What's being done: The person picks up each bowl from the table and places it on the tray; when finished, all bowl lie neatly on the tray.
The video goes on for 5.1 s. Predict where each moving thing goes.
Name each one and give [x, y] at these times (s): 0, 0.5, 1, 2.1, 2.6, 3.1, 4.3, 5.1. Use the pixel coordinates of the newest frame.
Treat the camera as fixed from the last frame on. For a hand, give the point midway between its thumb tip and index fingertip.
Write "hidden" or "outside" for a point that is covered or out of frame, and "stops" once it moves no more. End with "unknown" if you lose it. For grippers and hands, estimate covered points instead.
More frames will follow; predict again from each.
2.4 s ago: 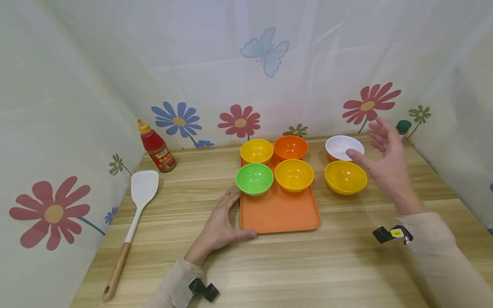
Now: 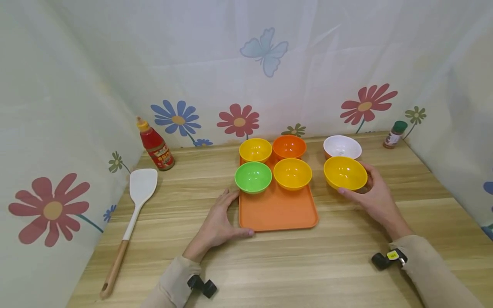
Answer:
yellow plastic bowl: [345, 174] [338, 172] [315, 170] [275, 187] [263, 197] [256, 208] stops
right hand: [342, 174] [336, 171] [312, 170] [274, 187] [262, 196] [256, 206] [255, 209] [268, 186]

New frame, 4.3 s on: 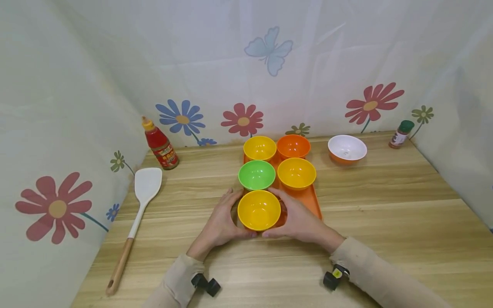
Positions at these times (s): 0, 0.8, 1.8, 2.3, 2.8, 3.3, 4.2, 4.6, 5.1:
right hand: [259, 208] [273, 186] [337, 131] [349, 129] [345, 139] [341, 146] [341, 148] stops

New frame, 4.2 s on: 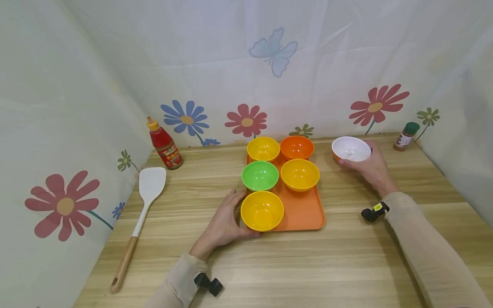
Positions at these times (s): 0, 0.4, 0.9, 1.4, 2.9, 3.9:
orange bowl with white interior: [351, 151] [350, 152] [351, 151] [345, 154] [324, 191] [310, 208]
right hand: [345, 150] [344, 151] [343, 151] [339, 153] [319, 193] [306, 206]

